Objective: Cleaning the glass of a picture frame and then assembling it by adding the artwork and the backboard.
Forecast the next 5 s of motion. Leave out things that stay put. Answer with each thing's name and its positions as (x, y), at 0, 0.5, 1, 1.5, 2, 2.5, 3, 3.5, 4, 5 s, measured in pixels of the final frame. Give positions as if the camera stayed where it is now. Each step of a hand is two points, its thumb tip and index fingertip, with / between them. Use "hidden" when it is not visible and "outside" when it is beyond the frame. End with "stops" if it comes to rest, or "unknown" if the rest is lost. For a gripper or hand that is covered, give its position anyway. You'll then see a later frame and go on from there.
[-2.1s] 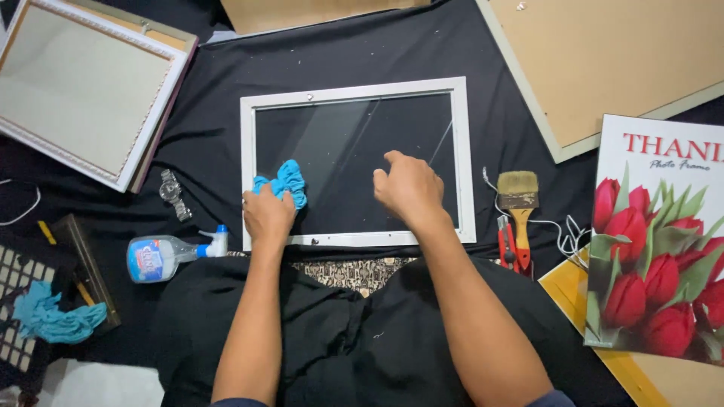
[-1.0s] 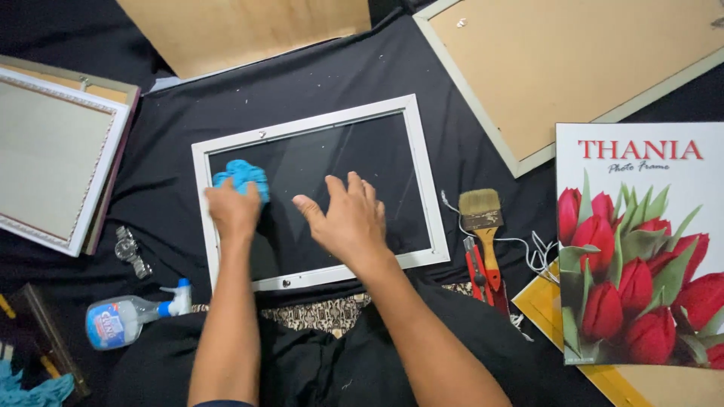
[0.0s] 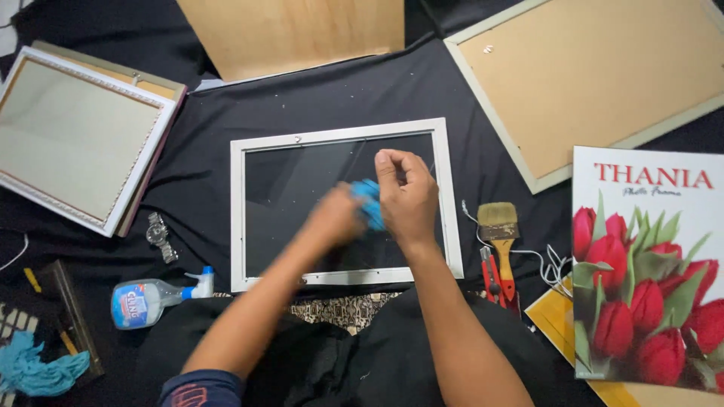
blue cleaning cloth: (368, 203) (312, 249) (521, 223) (533, 216) stops
red tulip print sheet: (653, 266) (653, 266) (653, 266) (653, 266) (653, 266) (698, 280) outside (493, 48) (296, 206) (329, 144)
left hand: (360, 224)/(361, 205) (307, 266)/(303, 250) (518, 231)/(512, 207) (367, 280)/(363, 257) (357, 297)/(358, 278) (347, 298)/(342, 270) (363, 299)/(358, 288) (373, 300)/(361, 288) (198, 236)/(97, 215) (232, 194)/(235, 188)
right hand: (383, 155)/(381, 159) (366, 167)/(366, 171) (398, 156)/(392, 164) (386, 172)/(382, 171) (492, 192)/(501, 186) (569, 251)/(601, 250) (609, 235)/(706, 220) (441, 191)/(455, 147) (323, 269)/(286, 257) (433, 155)/(441, 142)

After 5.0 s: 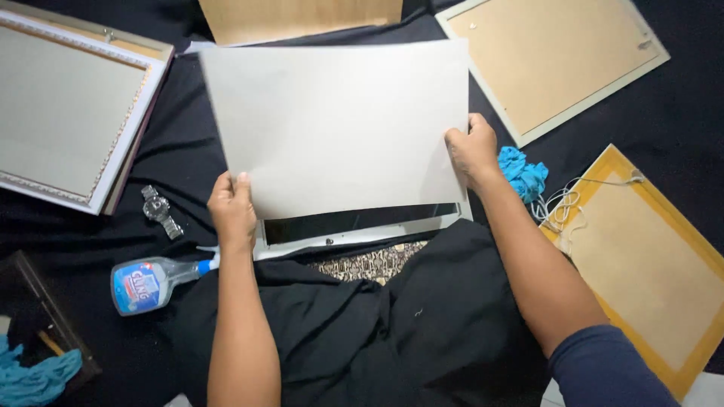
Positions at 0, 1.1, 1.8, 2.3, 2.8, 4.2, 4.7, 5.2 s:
red tulip print sheet: (343, 128) (358, 162) (355, 162) (358, 163) (357, 167) (370, 193) stops
plywood backboard: (303, 18) (303, 18) (303, 18) (303, 18) (303, 18) hidden (325, 116) (307, 131)
left hand: (243, 178)/(244, 172) (262, 204)/(259, 199) (261, 203)/(234, 197) (263, 208)/(238, 201) (268, 208)/(242, 205) (274, 160)/(252, 152) (271, 159)/(193, 158) (185, 219)/(178, 238)
right hand: (450, 136)/(454, 126) (447, 147)/(457, 129) (436, 165)/(463, 140) (442, 169)/(469, 148) (444, 172)/(470, 153) unknown

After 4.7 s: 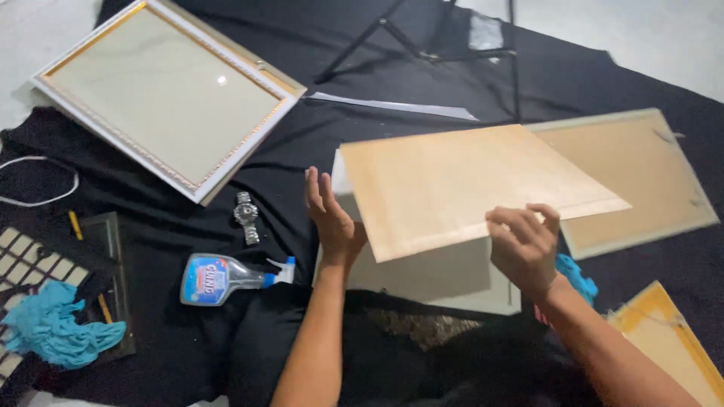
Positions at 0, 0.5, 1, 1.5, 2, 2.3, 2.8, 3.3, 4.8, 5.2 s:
plywood backboard: (464, 187) (467, 225) (437, 249) (440, 245) (447, 248) (445, 247) (445, 246) (441, 244) (425, 221) (428, 229)
left hand: (381, 200)/(329, 177) (308, 226)/(297, 240) (322, 216)/(306, 217) (342, 223)/(328, 214) (351, 231)/(335, 221) (351, 230)/(334, 220) (353, 234)/(338, 217) (355, 249)/(347, 221) (312, 209)/(318, 215) (327, 227)/(323, 208)
right hand: (497, 218)/(488, 227) (699, 267)/outside (515, 244)/(530, 230) (487, 255)/(513, 252) (492, 260)/(513, 256) (491, 262)/(506, 255) (482, 270)/(503, 258) (473, 264)/(503, 253) (470, 254)/(495, 247) (470, 258)/(502, 252)

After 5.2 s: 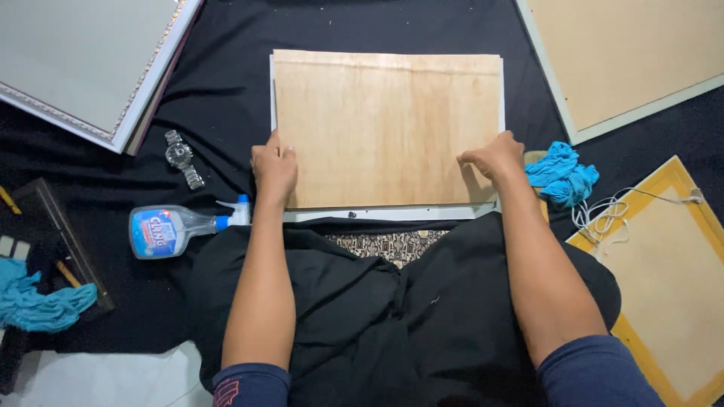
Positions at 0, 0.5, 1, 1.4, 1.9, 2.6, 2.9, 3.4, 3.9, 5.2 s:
plywood backboard: (388, 129) (395, 135) (390, 135) (386, 135) (387, 136) (388, 141) (385, 143) (375, 146) (375, 142) (358, 125)
left hand: (288, 148)/(281, 128) (292, 156)/(285, 145) (300, 158)/(289, 146) (296, 160)/(283, 145) (297, 161)/(282, 136) (309, 163)/(287, 141) (285, 156)/(276, 142) (271, 158)/(271, 150) (271, 163)/(265, 154) (289, 106)/(275, 107)
right hand: (459, 156)/(499, 143) (464, 161)/(501, 152) (478, 157)/(503, 155) (485, 157)/(490, 159) (484, 155)/(494, 150) (431, 156)/(466, 132) (383, 162)/(404, 128) (315, 165)/(277, 122) (311, 152)/(277, 99) (292, 83)/(290, 64)

